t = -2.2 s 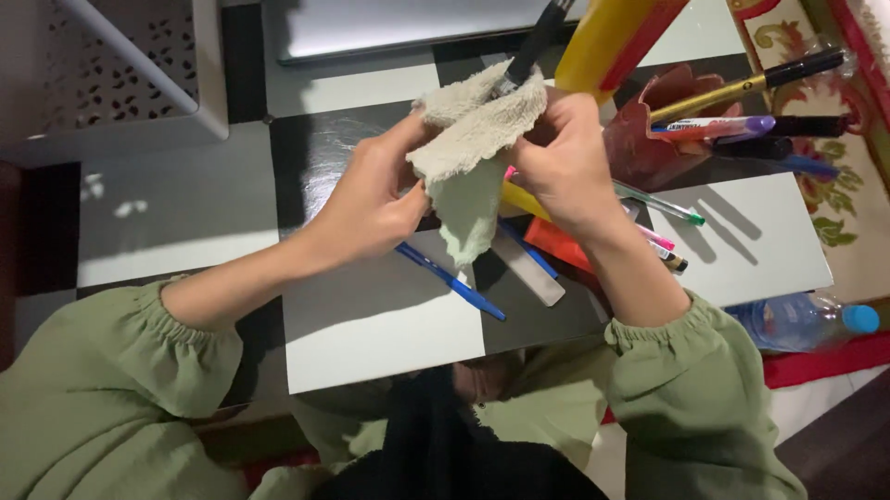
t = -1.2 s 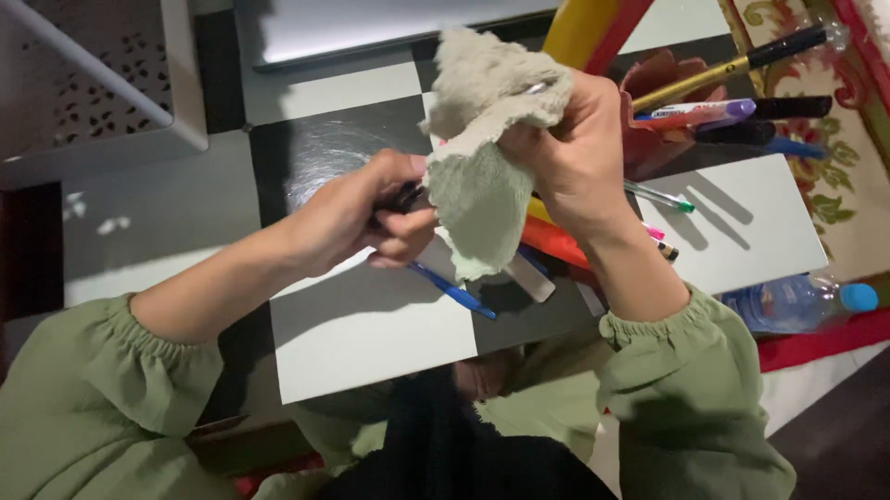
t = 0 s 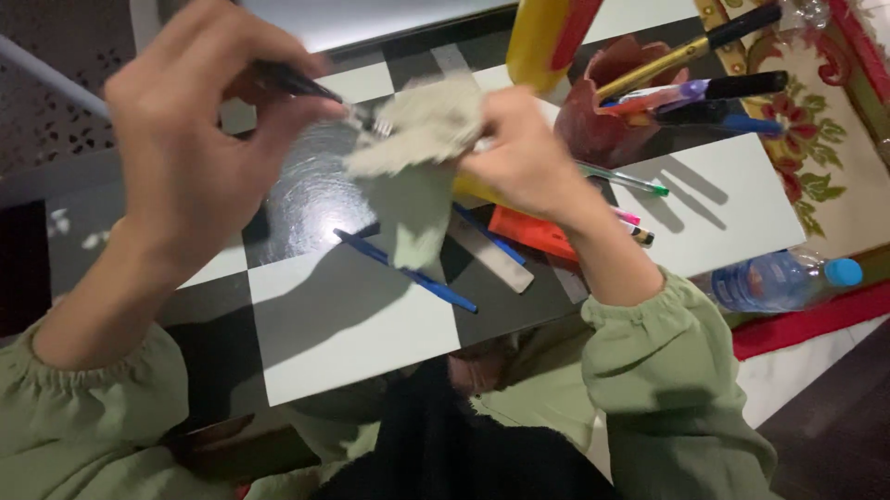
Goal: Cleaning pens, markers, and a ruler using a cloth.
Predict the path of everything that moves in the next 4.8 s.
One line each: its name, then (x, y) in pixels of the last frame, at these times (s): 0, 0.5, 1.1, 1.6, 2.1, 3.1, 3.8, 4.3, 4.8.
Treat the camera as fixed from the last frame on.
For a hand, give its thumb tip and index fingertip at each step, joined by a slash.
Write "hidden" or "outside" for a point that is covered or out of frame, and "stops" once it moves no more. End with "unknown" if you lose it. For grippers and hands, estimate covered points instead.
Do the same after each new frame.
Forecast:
pale green cloth: (421, 156) (373, 224) (428, 126) (512, 76) (457, 133) (440, 170) (450, 150) (447, 136) (436, 164)
black pen with silver tip: (306, 87) (472, 78) (675, 67) stops
blue capped ballpoint pen: (406, 271) (406, 271) (406, 271) (421, 280) (443, 107) (454, 94) (432, 150) (418, 186) hidden
left hand: (318, 104)/(297, 80) (501, 23)/(568, 2) (469, 86)/(493, 48) (374, 260)/(381, 247) (397, 160)/(387, 122) (407, 208)/(434, 175) (420, 200)/(414, 178) (420, 201)/(433, 202) (398, 196)/(419, 186)
right hand: (442, 153)/(421, 130) (410, 224)/(402, 214) (450, 128)/(440, 113) (602, 60)/(599, 24) (500, 132)/(477, 97) (437, 137)/(429, 127) (465, 102)/(450, 101) (464, 90)/(447, 88) (443, 133)/(427, 124)

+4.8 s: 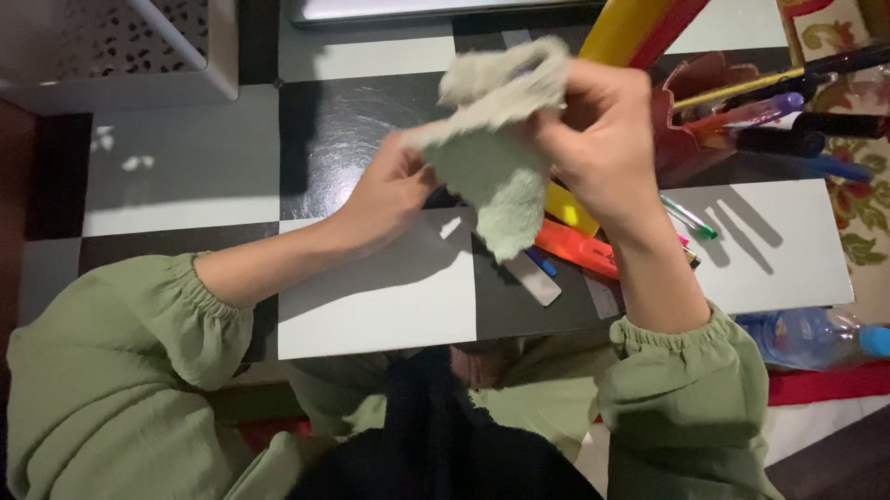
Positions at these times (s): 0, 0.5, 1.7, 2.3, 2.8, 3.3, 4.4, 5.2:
pale green cloth: (501, 139) (510, 136) (523, 130) (514, 111) (500, 140) (477, 117) (438, 162) (560, 57)
blue capped ballpoint pen: hidden hidden (454, 199) (457, 211) (435, 201) (428, 50) (396, 23) (605, 18)
left hand: (447, 167)/(470, 161) (460, 164)/(480, 149) (468, 171)/(496, 161) (474, 177)/(486, 169) (458, 157)/(481, 141) (457, 107)/(465, 79) (423, 60)/(425, 78) (441, 136)/(466, 127)
right hand: (516, 107)/(501, 95) (532, 95)/(514, 91) (541, 94)/(522, 87) (533, 76)/(519, 75) (529, 99)/(515, 102) (477, 145)/(467, 115) (462, 183)/(443, 170) (547, 79)/(564, 32)

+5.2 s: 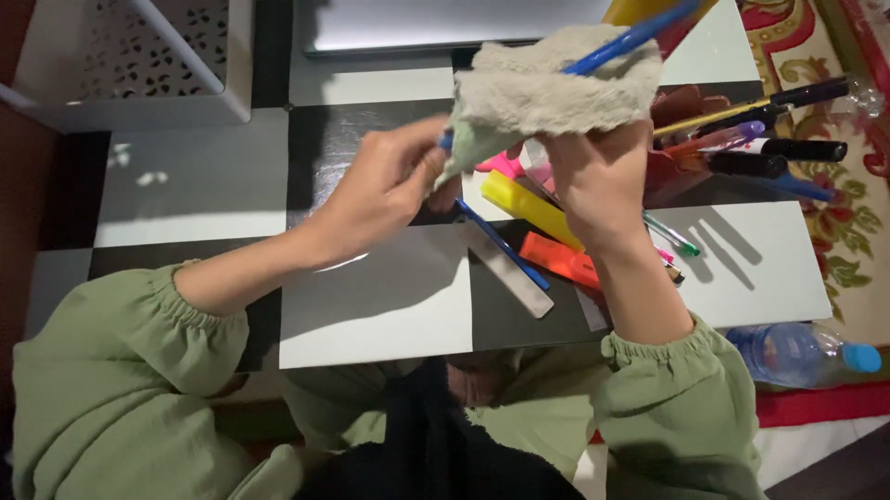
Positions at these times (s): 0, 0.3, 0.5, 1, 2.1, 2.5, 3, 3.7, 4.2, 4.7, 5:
pale green cloth: (553, 94) (534, 128) (545, 116) (572, 110) (540, 126) (561, 99) (544, 106) (533, 134) (517, 139) (498, 162) (505, 148)
blue capped ballpoint pen: (591, 62) (564, 95) (572, 77) (565, 67) (510, 167) (483, 207) (458, 206) (514, 153) (512, 116) (453, 134) (471, 108)
left hand: (445, 162)/(469, 154) (445, 171)/(458, 126) (456, 171)/(463, 126) (471, 194)/(503, 173) (468, 231)/(465, 248) (487, 212)/(491, 212) (477, 204)/(497, 182) (474, 197)/(489, 221) (477, 206)/(493, 206) (455, 114)/(463, 88) (451, 117)/(463, 84)
right hand: (542, 113)/(557, 72) (523, 142)/(549, 104) (541, 135)/(571, 85) (568, 117)/(604, 73) (558, 120)/(563, 81) (591, 90)/(589, 54) (567, 104)/(573, 68) (551, 117)/(547, 87) (543, 124)/(541, 96) (497, 158)/(484, 154) (509, 137)/(495, 136)

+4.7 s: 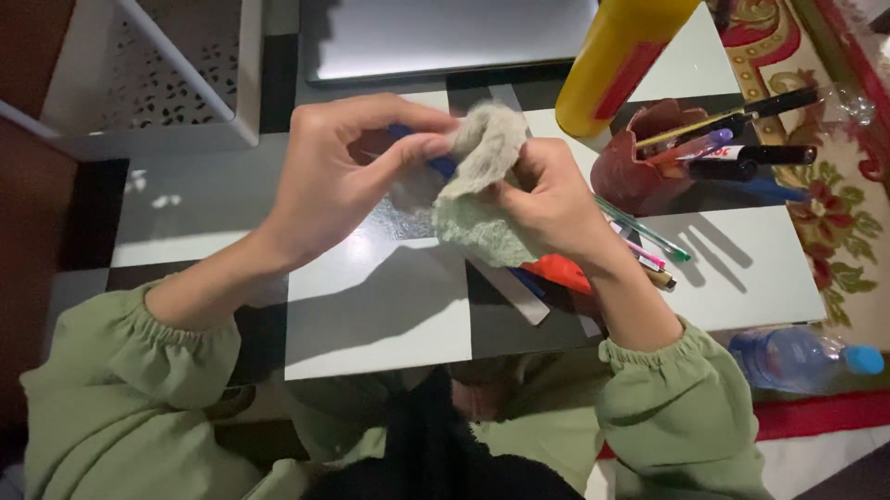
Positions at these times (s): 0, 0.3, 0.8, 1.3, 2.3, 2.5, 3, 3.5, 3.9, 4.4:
pale green cloth: (481, 181) (487, 168) (453, 203) (450, 205) (474, 164) (478, 123) (502, 150) (504, 151) (498, 157) (513, 145)
blue capped ballpoint pen: (434, 157) (449, 133) (378, 97) (369, 109) (442, 118) (467, 125) (452, 239) (431, 237) (437, 235) (451, 242)
left hand: (434, 139)/(441, 115) (431, 142)/(440, 112) (329, 46)/(353, 49) (331, 66)/(358, 85) (445, 159)/(443, 158) (434, 181)/(444, 161) (443, 218)/(484, 187) (467, 201)/(467, 179) (442, 207)/(480, 180) (463, 206)/(477, 174)
right hand: (480, 177)/(468, 174) (490, 158)/(477, 157) (467, 202)/(473, 209) (457, 208)/(452, 205) (488, 180)/(464, 172) (482, 164)/(477, 158) (506, 147)/(494, 140) (513, 147)/(504, 136) (506, 157)/(495, 142) (529, 140)/(512, 136)

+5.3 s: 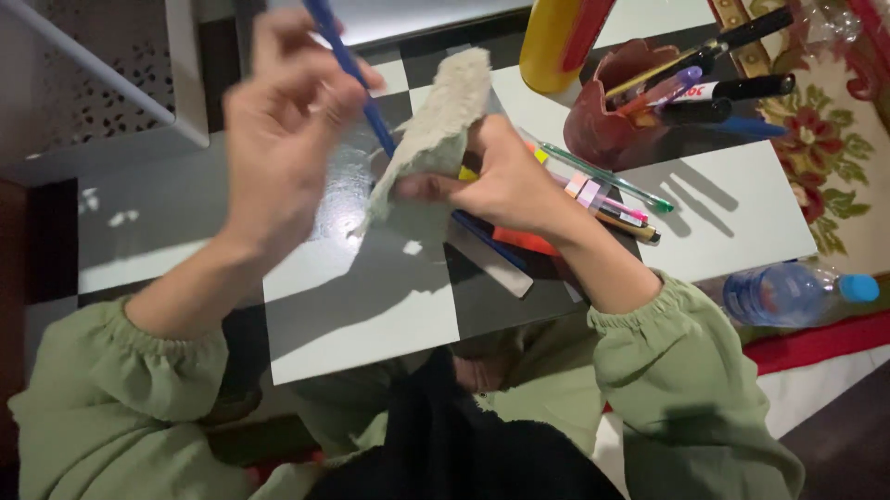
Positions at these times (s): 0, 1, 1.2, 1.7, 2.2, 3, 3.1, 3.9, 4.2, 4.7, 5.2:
pale green cloth: (431, 146) (441, 149) (477, 134) (583, 219) (581, 242) (697, 211) (699, 213) (736, 249) (695, 220) (478, 4) outside
blue capped ballpoint pen: (356, 81) (334, 67) (380, 90) (665, 41) (702, 30) (706, 65) stops
black and tan marker: (626, 226) (626, 226) (626, 226) (626, 226) (626, 226) (626, 226) (626, 226) (572, 205) (544, 177) outside outside
left hand: (364, 102)/(379, 102) (370, 96)/(357, 69) (402, 103)/(393, 94) (601, 48)/(596, 34) (665, 68)/(634, 53) (543, 258)/(554, 210) (540, 255)/(549, 207) (512, 185)/(511, 179) (505, 165)/(513, 143) outside outside
right hand: (412, 198)/(402, 158) (428, 195)/(412, 151) (437, 179)/(429, 137) (495, 202)/(510, 172) (530, 242)/(548, 203) (644, 205)/(668, 187) (646, 210)/(669, 192) (681, 277)/(698, 243) (647, 249)/(656, 218) (476, 99)/(438, 51) (416, 39)/outside

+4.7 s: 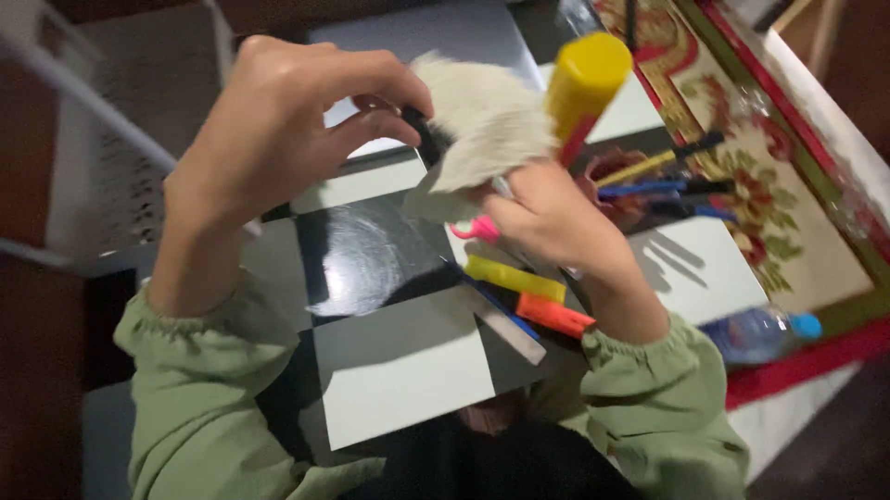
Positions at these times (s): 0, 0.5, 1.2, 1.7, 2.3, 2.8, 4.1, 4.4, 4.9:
pale green cloth: (480, 128) (433, 127) (455, 142) (445, 178) (454, 149) (488, 114) (494, 133) (519, 130) (523, 122)
black and tan marker: (423, 133) (410, 78) (424, 8) (429, 27) (449, 56) (457, 134) (421, 194) (444, 220) (451, 199)
left hand: (415, 131)/(420, 99) (407, 92)/(400, 59) (439, 46)/(449, 39) (439, 63)/(436, 52) (457, 107)/(448, 94) (474, 139)/(451, 123) (464, 165)/(449, 152) (486, 186)/(465, 173) (490, 175)/(462, 158)
right hand: (484, 195)/(451, 162) (433, 153)/(416, 75) (452, 132)/(434, 99) (446, 138)/(419, 149) (444, 134)/(417, 142) (512, 126)/(496, 104) (492, 136)/(502, 109) (500, 135)/(506, 113) (506, 126)/(515, 104)

